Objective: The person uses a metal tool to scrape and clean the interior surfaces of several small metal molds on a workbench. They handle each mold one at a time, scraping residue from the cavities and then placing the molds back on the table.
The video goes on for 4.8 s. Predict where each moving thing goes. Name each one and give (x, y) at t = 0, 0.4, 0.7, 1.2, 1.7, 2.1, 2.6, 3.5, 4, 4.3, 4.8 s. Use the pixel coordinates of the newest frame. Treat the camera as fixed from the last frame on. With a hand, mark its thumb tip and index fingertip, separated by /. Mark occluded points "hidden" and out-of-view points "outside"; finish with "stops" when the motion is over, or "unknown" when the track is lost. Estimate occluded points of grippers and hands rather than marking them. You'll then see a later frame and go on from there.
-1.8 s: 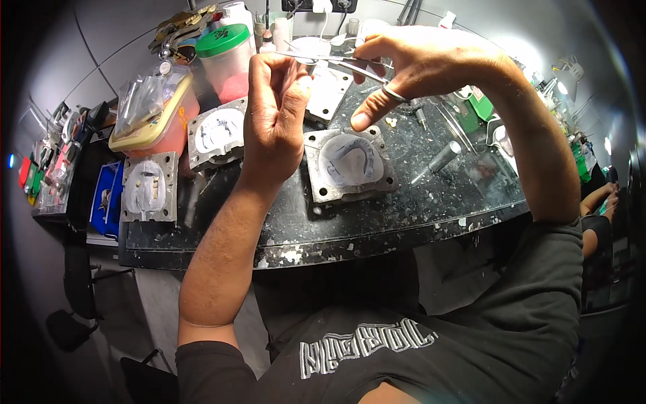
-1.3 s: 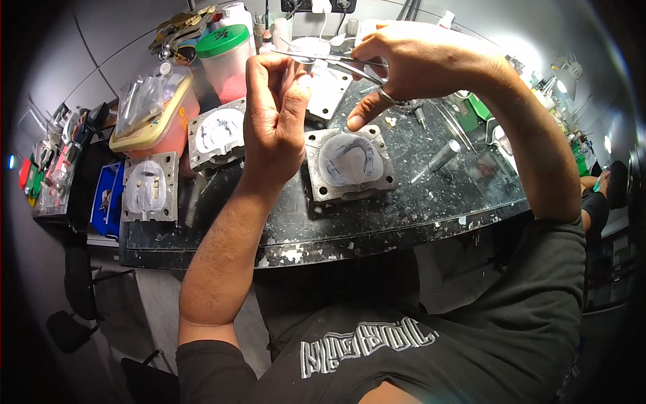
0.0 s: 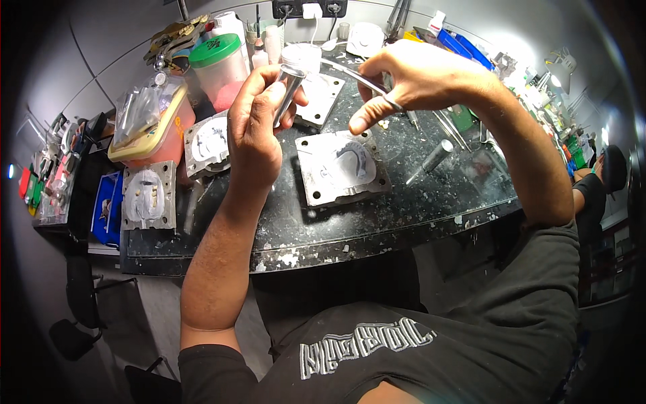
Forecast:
small metal tube: (287, 93) (248, 100) (260, 98) (272, 107) (273, 106) (275, 104) (279, 95) (261, 103) (257, 101) (231, 114) (226, 94)
steel scissors: (341, 68) (357, 46) (354, 41) (296, 78) (299, 77) (302, 76) (325, 54) hidden hidden hidden hidden
left hand: (274, 81)/(297, 77) (230, 78)/(259, 103) (241, 73)/(274, 102) (250, 81)/(291, 95) (252, 85)/(287, 101) (258, 84)/(292, 101) (263, 77)/(297, 84) (242, 82)/(267, 96) (260, 112)/(266, 107) (242, 107)/(238, 93) (225, 85)/(238, 95)
right hand: (357, 135)/(385, 96) (366, 88)/(394, 66) (359, 81)/(382, 67) (343, 151)/(355, 80) (339, 133)/(366, 83) (349, 110)/(373, 73) (357, 104)/(393, 70) (365, 89)/(384, 72) (360, 84)/(357, 47) (369, 85)/(351, 60) (338, 75)/(347, 71)

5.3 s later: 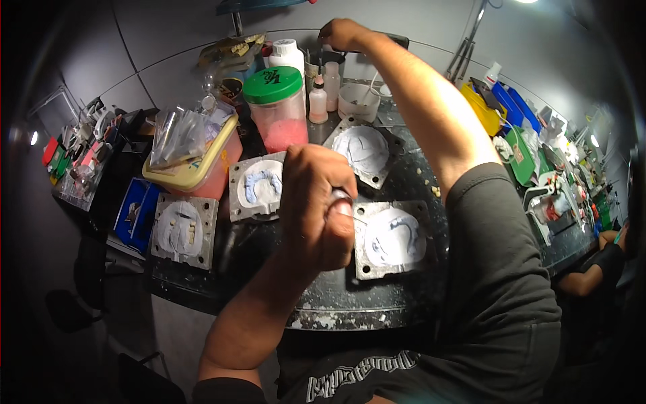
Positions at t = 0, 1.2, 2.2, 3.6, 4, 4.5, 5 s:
small metal tube: (340, 200) (310, 150) (367, 193) (335, 160) (340, 168) stops
metal pliers: hidden (413, 20) (385, 134) (376, 187) (373, 189) stops
left hand: (349, 203)/(349, 190) (323, 141)/(318, 130) (393, 190)/(390, 180) (346, 168)/(348, 156) (347, 174)/(354, 163) (337, 181)/(348, 171) (335, 184)/(350, 171)
right hand: (327, 43)/(328, 44) (440, 42)/(417, 55) (423, 158)/(398, 158) (397, 186)/(368, 194) (394, 190)/(368, 198) (387, 188)/(388, 215) (387, 190)/(376, 211)

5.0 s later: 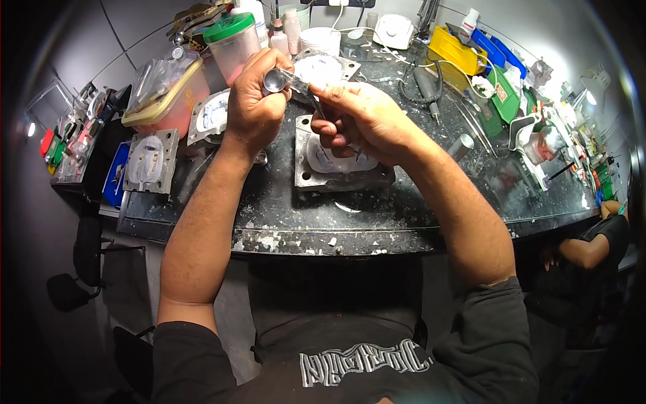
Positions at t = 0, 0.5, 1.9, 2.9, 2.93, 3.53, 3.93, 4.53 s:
left hand: (273, 93)/(286, 79) (285, 82)/(289, 66) (299, 82)/(289, 71) (303, 86)/(288, 80) (303, 87)/(288, 81) (304, 87)/(287, 87) (304, 89)/(287, 91) (298, 77)/(294, 64)

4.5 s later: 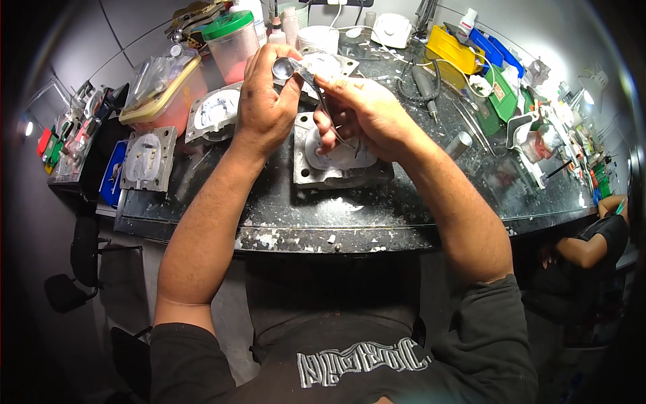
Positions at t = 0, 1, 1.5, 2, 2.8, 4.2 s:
left hand: (298, 74)/(294, 61) (296, 78)/(291, 70) (298, 80)/(291, 73) (298, 81)/(292, 75) (296, 75)/(289, 58) (301, 79)/(293, 67)

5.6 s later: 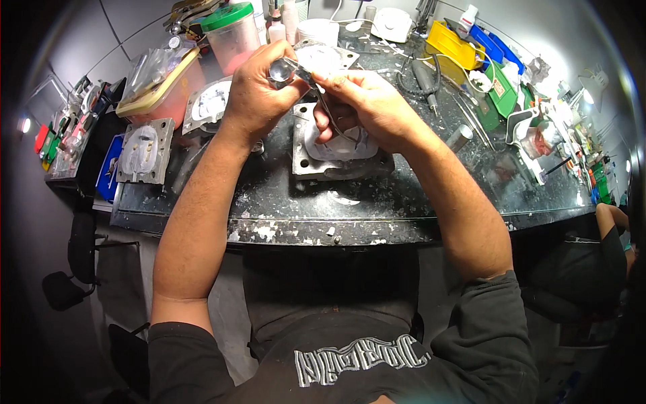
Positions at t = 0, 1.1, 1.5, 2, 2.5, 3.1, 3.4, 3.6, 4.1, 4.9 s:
left hand: (302, 83)/(290, 73) (302, 70)/(291, 58) (296, 71)/(291, 59) (297, 72)/(291, 61) (298, 76)/(293, 65) (297, 69)/(289, 60) (296, 72)/(289, 62) (294, 73)/(289, 64) (297, 75)/(289, 67) (302, 81)/(290, 75)

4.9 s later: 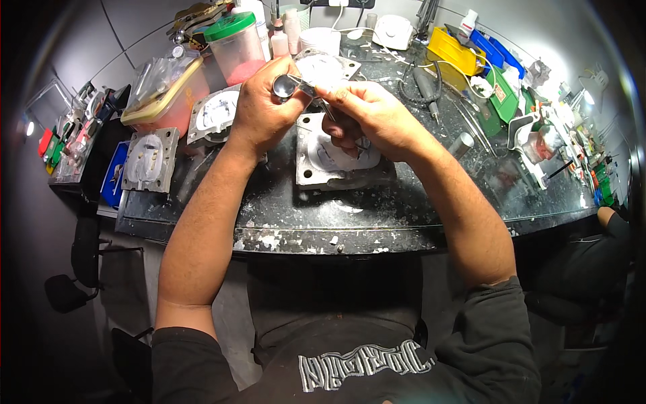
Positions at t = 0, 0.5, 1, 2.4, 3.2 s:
left hand: (305, 91)/(293, 85) (297, 86)/(293, 71) (300, 85)/(292, 77) (296, 91)/(289, 86) (299, 95)/(291, 92)
right hand: (322, 89)/(322, 116) (326, 80)/(316, 110) (323, 82)/(318, 114) (322, 89)/(307, 110) (321, 89)/(310, 115)

